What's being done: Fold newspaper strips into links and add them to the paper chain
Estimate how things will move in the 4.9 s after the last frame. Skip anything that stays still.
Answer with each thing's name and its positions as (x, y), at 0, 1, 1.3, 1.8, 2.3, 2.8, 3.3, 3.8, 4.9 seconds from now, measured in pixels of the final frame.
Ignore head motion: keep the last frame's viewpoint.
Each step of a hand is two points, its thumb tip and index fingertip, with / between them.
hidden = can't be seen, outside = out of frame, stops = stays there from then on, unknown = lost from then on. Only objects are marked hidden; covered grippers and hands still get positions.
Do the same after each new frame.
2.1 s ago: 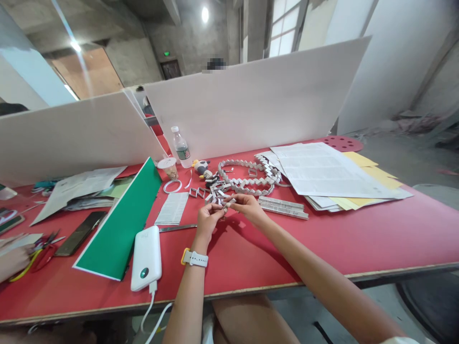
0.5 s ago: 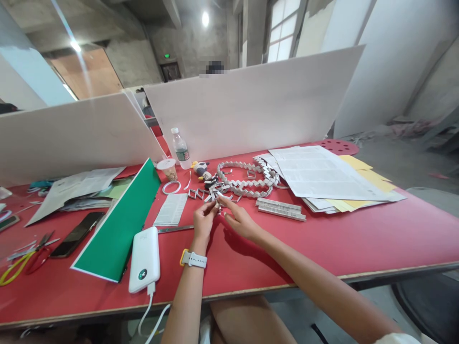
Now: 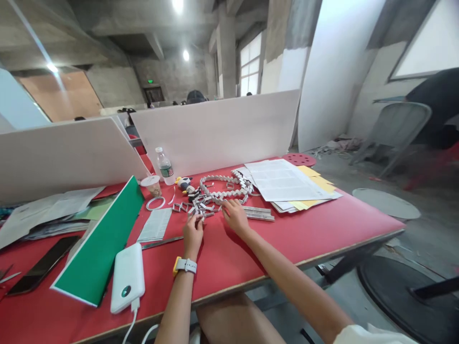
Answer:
folded newspaper strip: (256, 209) (222, 213) (216, 220) (219, 224) (222, 224) stops
left hand: (202, 219)/(204, 215) (224, 223)/(222, 219) (217, 222)/(216, 223) (219, 226)/(217, 219) (226, 235)/(226, 227) (225, 231)/(221, 238) (225, 233)/(223, 235) (223, 230)/(215, 223) (223, 231)/(217, 223)
right hand: (224, 209)/(219, 206) (226, 214)/(226, 212) (219, 220)/(218, 215) (221, 219)/(223, 224) (224, 221)/(226, 223) (223, 222)/(222, 224) (222, 224)/(222, 227) (224, 222)/(224, 222) (223, 221)/(224, 221)

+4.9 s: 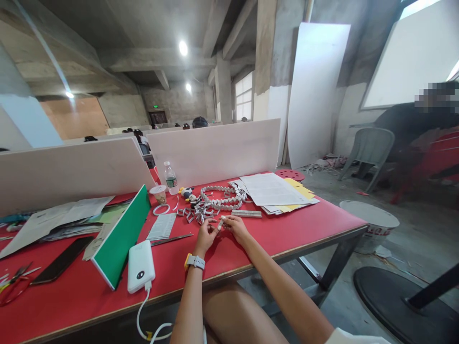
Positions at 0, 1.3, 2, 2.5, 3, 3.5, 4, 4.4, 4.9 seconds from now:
left hand: (221, 227)/(217, 222) (217, 225)/(214, 230) (215, 221)/(216, 228) (214, 221)/(214, 228) (215, 221)/(214, 228) (216, 222)/(215, 219) (216, 221)/(215, 217) (220, 227)/(216, 219) (220, 229)/(216, 223)
right hand: (222, 218)/(222, 219) (222, 220)/(221, 218) (227, 210)/(219, 218) (222, 225)/(216, 220) (219, 226)/(218, 220) (219, 225)/(217, 222) (218, 225)/(219, 221) (221, 225)/(222, 209) (217, 222)/(224, 227)

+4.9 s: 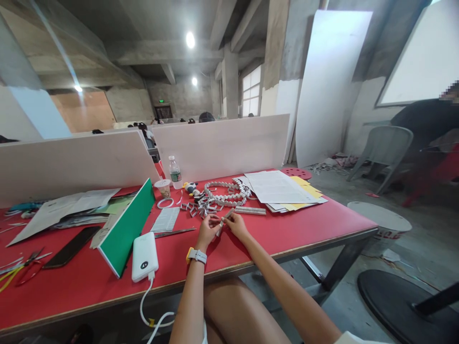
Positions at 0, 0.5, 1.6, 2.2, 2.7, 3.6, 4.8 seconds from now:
folded newspaper strip: (222, 225) (226, 219) stops
left hand: (223, 224)/(219, 218) (226, 227)/(228, 222) (224, 221)/(220, 224) (224, 222)/(217, 220) (223, 221)/(217, 220) stops

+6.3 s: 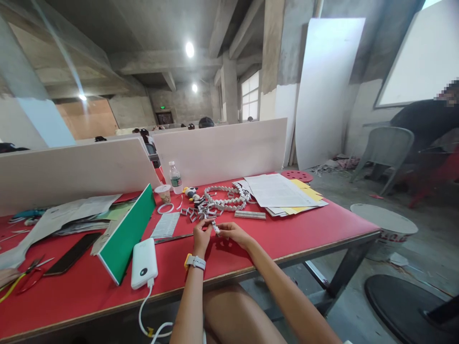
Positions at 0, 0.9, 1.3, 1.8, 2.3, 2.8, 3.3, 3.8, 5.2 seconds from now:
folded newspaper strip: (215, 227) (220, 224) (219, 224) (219, 225) (218, 224) (216, 225) (219, 227) (217, 225) (221, 209)
left hand: (213, 223)/(214, 220) (218, 224)/(219, 219) (218, 224)/(218, 220) (217, 222)/(217, 220) (220, 225)/(216, 217) (214, 224)/(216, 217) (216, 224)/(219, 217) (216, 222)/(217, 217) (220, 207)/(221, 210)
right hand: (217, 232)/(214, 231) (221, 226)/(219, 226) (221, 224)/(219, 225) (221, 225)/(219, 227) (221, 225)/(219, 226) (221, 230)/(217, 229) (220, 228)/(218, 228) (221, 227)/(218, 227) (224, 210)/(221, 211)

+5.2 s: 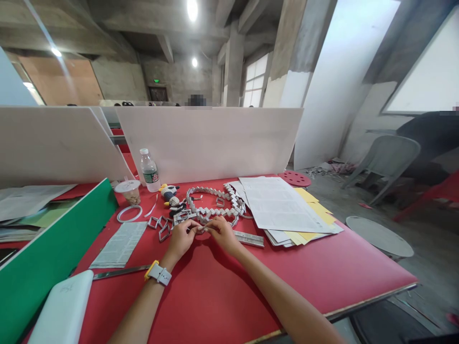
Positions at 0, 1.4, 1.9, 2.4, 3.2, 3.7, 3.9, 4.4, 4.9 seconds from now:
bunch of folded newspaper strips: (247, 239) (247, 239) (247, 239) (247, 239) (247, 239) (247, 239) (247, 239) (247, 239) (234, 237)
left hand: (200, 226)/(201, 230) (200, 230)/(196, 237) (205, 230)/(208, 228) (206, 232)/(206, 220) (205, 229)/(206, 225) (203, 229)/(204, 232) (204, 228)/(203, 234) (202, 228)/(203, 231) (168, 216)/(170, 213)
right hand: (206, 229)/(202, 231) (209, 229)/(210, 234) (210, 226)/(206, 229) (212, 226)/(199, 227) (212, 225)/(209, 226) (211, 226)/(208, 228) (210, 227)/(208, 229) (211, 229)/(209, 232) (225, 225)/(226, 223)

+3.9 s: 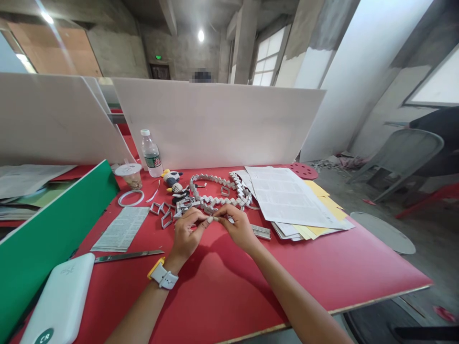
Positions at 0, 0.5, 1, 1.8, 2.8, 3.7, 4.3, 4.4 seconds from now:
bunch of folded newspaper strips: (259, 231) (259, 231) (240, 229) (218, 217) (211, 241) stops
left hand: (210, 218)/(209, 224) (208, 217)/(209, 220) (171, 203)/(173, 199) (208, 220)/(212, 214) (208, 215)/(209, 225) (214, 230)/(213, 230) (213, 226)/(208, 232) (214, 226)/(208, 233)
right hand: (216, 217)/(214, 219) (216, 219)/(215, 222) (231, 215)/(232, 213) (229, 210)/(227, 212) (210, 217)/(210, 212) (215, 216)/(214, 221) (212, 219)/(212, 226) (212, 217)/(214, 227)

